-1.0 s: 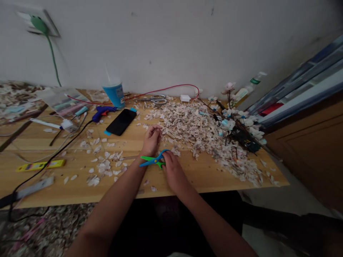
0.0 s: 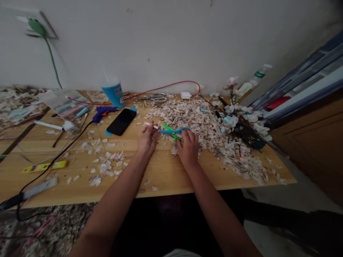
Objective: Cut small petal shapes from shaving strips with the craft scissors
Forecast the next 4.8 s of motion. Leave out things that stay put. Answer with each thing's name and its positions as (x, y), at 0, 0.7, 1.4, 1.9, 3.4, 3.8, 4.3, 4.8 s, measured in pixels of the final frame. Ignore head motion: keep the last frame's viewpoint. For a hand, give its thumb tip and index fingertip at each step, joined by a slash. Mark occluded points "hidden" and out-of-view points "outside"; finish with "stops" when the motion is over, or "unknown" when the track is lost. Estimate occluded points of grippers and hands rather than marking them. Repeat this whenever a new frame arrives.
pale shaving strip: (152, 126) (155, 127) (154, 127) (154, 127) (155, 126) (156, 127) (159, 131) (158, 131)
left hand: (153, 122)/(153, 123) (159, 125)/(157, 128) (157, 125)/(154, 124) (157, 125)/(150, 118) (163, 127)/(150, 118) (168, 133)/(150, 118) (169, 134)/(156, 120) (165, 129)/(159, 131)

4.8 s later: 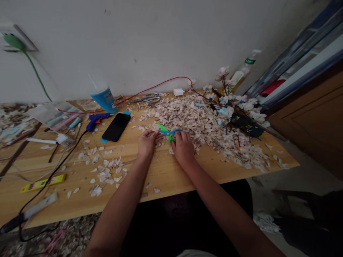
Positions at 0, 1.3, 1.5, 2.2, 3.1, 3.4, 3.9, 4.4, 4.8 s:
right hand: (174, 140)/(174, 133) (166, 145)/(167, 141) (167, 145)/(167, 142) (166, 145)/(167, 142) (168, 145)/(167, 143) stops

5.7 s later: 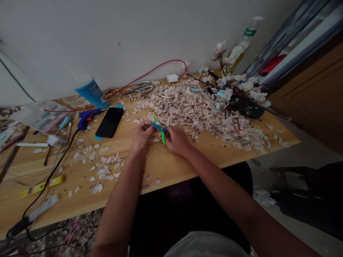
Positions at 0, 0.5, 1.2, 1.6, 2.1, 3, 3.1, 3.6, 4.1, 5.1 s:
left hand: (158, 126)/(153, 125) (158, 127)/(154, 125) (159, 127)/(155, 124) (158, 128)/(153, 124) (157, 125)/(154, 124) (153, 122)/(147, 120) (153, 121)/(147, 120) (152, 121)/(148, 121) (153, 122)/(149, 121) (157, 124)/(154, 124)

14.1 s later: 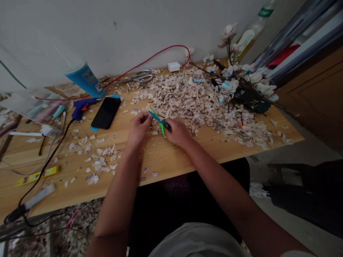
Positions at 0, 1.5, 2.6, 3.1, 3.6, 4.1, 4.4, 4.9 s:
blue and green craft scissors: (161, 122) (161, 122) (161, 122) (161, 121) (160, 122) (160, 122) (162, 121) (200, 141)
right hand: (164, 129)/(163, 127) (166, 128)/(164, 127) (164, 129)/(164, 127) (166, 128)/(164, 127) (165, 129)/(164, 127) (164, 130)/(164, 128) (167, 127)/(165, 127) (178, 134)/(188, 118)

